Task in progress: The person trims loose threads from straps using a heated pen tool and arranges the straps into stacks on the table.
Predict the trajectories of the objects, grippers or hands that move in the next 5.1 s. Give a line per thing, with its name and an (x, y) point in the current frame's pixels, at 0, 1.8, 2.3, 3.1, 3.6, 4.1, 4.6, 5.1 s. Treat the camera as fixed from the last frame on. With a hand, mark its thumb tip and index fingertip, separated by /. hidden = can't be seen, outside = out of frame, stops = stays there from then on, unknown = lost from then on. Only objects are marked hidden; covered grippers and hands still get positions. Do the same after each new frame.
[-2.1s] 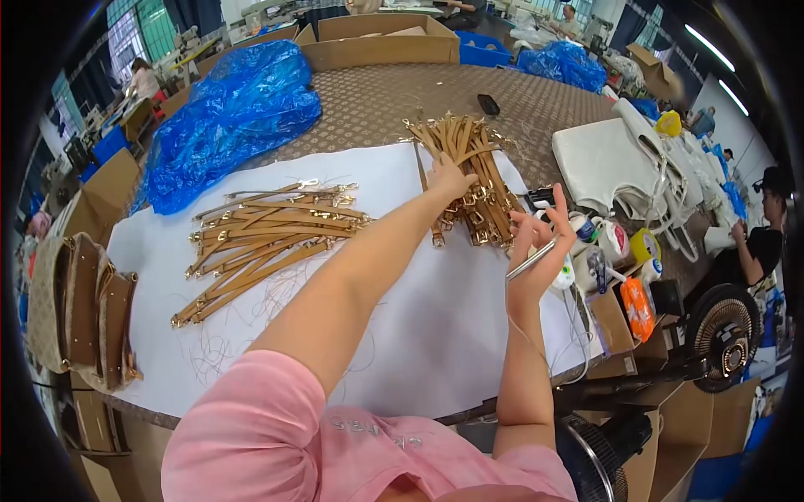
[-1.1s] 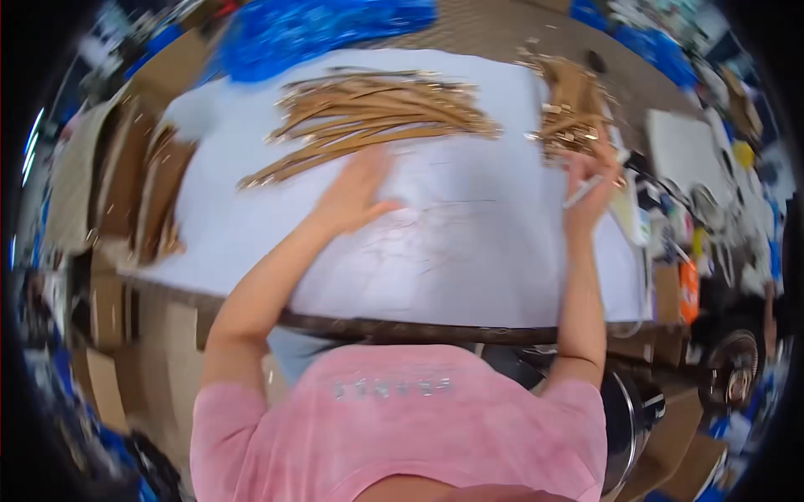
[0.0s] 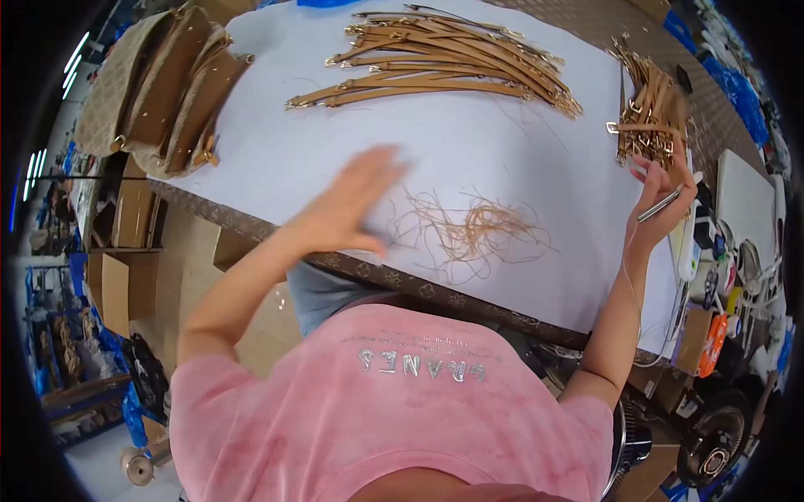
silver and white heated pen: (661, 205) (593, 174) (606, 172) (623, 172) (625, 172) (630, 170) (649, 176) (636, 172)
bunch of tan leather straps: (446, 60) (446, 60) (446, 60) (446, 60) (446, 60) (446, 60) (446, 60) (462, 69)
tan leather strap with clasp: hidden (329, 92) (329, 92) (329, 92) (305, 166) (272, 130) outside (489, 2)
left hand: (386, 261)/(404, 172) (271, 128)/(266, 105) (223, 173)/(213, 157) (374, 105)/(351, 78) (331, 141)/(315, 119) (295, 111)/(300, 103) outside (497, 32)/(480, 20)
right hand: (655, 164)/(672, 157) (592, 157)/(606, 145) (607, 145)/(605, 132) (609, 142)/(621, 127) (615, 139)/(624, 124) (622, 140)/(633, 125) (643, 144)/(654, 135) (626, 146)/(639, 134)

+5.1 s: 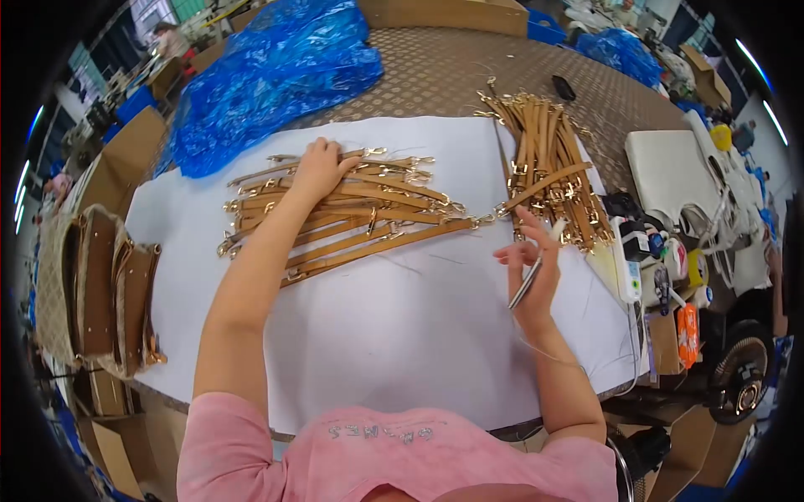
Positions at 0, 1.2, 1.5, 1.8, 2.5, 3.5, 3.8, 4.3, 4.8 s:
silver and white heated pen: (533, 274) (447, 292) (403, 224) (389, 228) (427, 88) (390, 215) (387, 226) stops
bunch of tan leather straps: (342, 211) (327, 341) stops
tan leather strap with clasp: (327, 157) (297, 351) (285, 277) (291, 264) (283, 260) (289, 251) stops
left hand: (358, 162)/(340, 153) (306, 344)/(304, 330) (309, 256)/(302, 251) (272, 287)/(263, 281) (346, 270)/(341, 265) (349, 251)/(342, 247) (340, 247)/(335, 247) stops
right hand: (514, 249)/(524, 231) (408, 259)/(407, 246) (381, 213)/(376, 204) (370, 228)/(364, 221) (447, 70)/(405, 78) (361, 234)/(367, 233) (357, 243)/(366, 240) stops

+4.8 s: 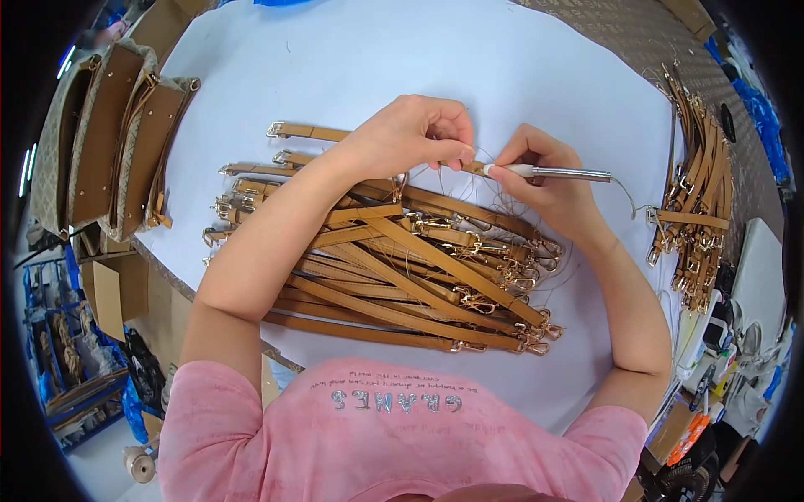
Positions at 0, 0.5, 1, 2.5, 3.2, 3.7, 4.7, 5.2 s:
silver and white heated pen: (550, 172) (550, 173) (570, 169) (571, 166) (552, 169) (558, 165) (561, 169) (613, 149)
tan leather strap with clasp: (396, 146) (399, 146) (401, 148) (400, 158) (396, 156) (398, 156) (406, 158) (419, 101)
left hand: (469, 154)/(463, 153) (471, 153)/(462, 152) (481, 173)/(473, 168) (476, 164)/(477, 164) (480, 142)/(468, 161) (480, 147)/(472, 160) (487, 157)/(482, 161) (490, 171)/(486, 159)
right hand: (494, 174)/(510, 173) (496, 174)/(511, 174) (515, 173)/(529, 174) (521, 158)/(531, 160) (497, 169)/(513, 170) (505, 161)/(519, 163) (509, 170)/(524, 170) (568, 129)/(573, 139)

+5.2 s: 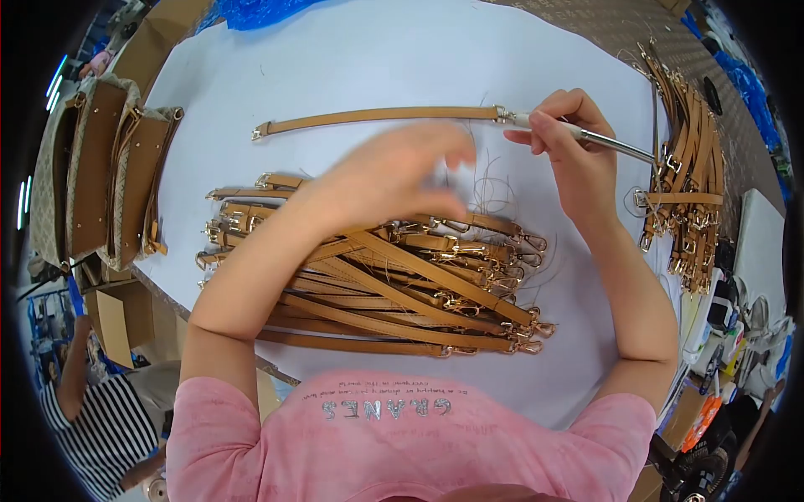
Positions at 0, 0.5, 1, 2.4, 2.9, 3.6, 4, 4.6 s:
silver and white heated pen: (582, 133) (588, 134) (544, 152) hidden (540, 150) (532, 171) (532, 171) (572, 150)
tan leather strap with clasp: (402, 203) (392, 193) (379, 175) (376, 173) (379, 174) (377, 173) (378, 173) (384, 176)
left hand: (459, 172)/(454, 161) (441, 201)/(437, 189) (446, 184)/(439, 169) (439, 164)/(427, 155) (442, 166)/(441, 155) (451, 171)/(443, 165) (453, 169)/(442, 162) (451, 183)/(443, 170)
right hand: (532, 119)/(539, 129) (544, 115)/(548, 125) (495, 154)/(506, 157) unknown

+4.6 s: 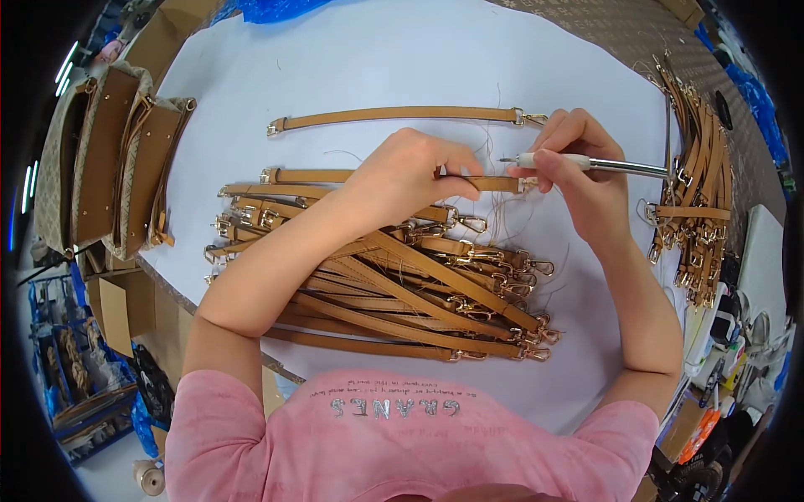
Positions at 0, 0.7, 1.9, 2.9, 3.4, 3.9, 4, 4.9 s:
silver and white heated pen: (590, 163) (540, 176) (564, 165) (547, 179) (575, 157) (516, 155) (501, 197) (593, 223)
tan leather strap with clasp: (402, 178) (384, 177) (393, 184) (394, 181) (384, 141) stops
tan leather strap with clasp: hidden (348, 200) (348, 200) (348, 200) (348, 200) (311, 206) (316, 226) (365, 185)
left hand: (469, 188)/(461, 175) (464, 154)/(453, 171) (476, 178)/(471, 177) unknown
right hand: (538, 155)/(548, 157) (486, 181)/(504, 181) (510, 166)/(523, 168) (491, 185)/(511, 185) (541, 149)/(552, 162) (502, 150)/(517, 162) (484, 191)/(500, 201) (589, 204)/(591, 218)

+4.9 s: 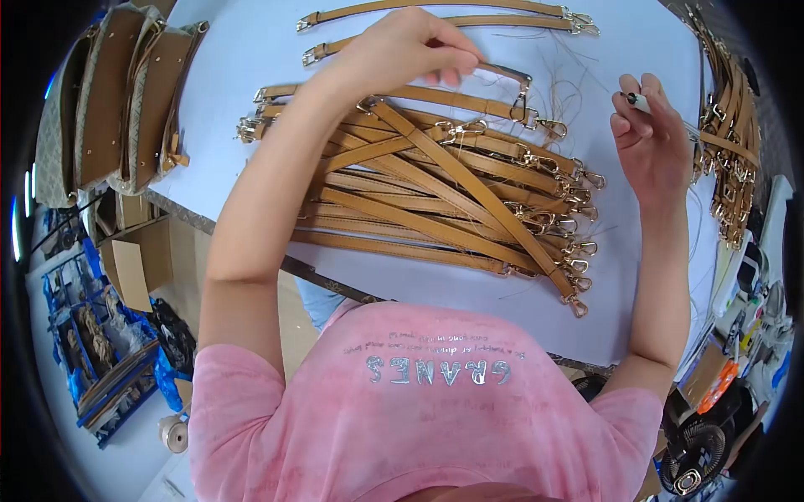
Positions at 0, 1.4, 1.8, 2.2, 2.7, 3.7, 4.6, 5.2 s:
silver and white heated pen: (653, 110) (580, 61) (569, 69) (562, 73) (561, 75) (579, 68) stops
tan leather strap with clasp: (408, 73) (397, 97) (388, 96) (387, 96) (389, 96) stops
left hand: (468, 67)/(471, 66) (487, 83)/(474, 76) (473, 83)/(462, 76) (479, 75)/(470, 75) (480, 76)/(469, 75) (496, 80)/(481, 68) (482, 75)/(473, 70) (484, 69)/(473, 70)
right hand: (649, 92)/(651, 107) (530, 60)/(538, 65) (514, 73)/(525, 76) (507, 77)/(517, 77) (506, 80)/(517, 79) (524, 67)/(536, 73) (514, 76)/(529, 77) (516, 74)/(528, 76)

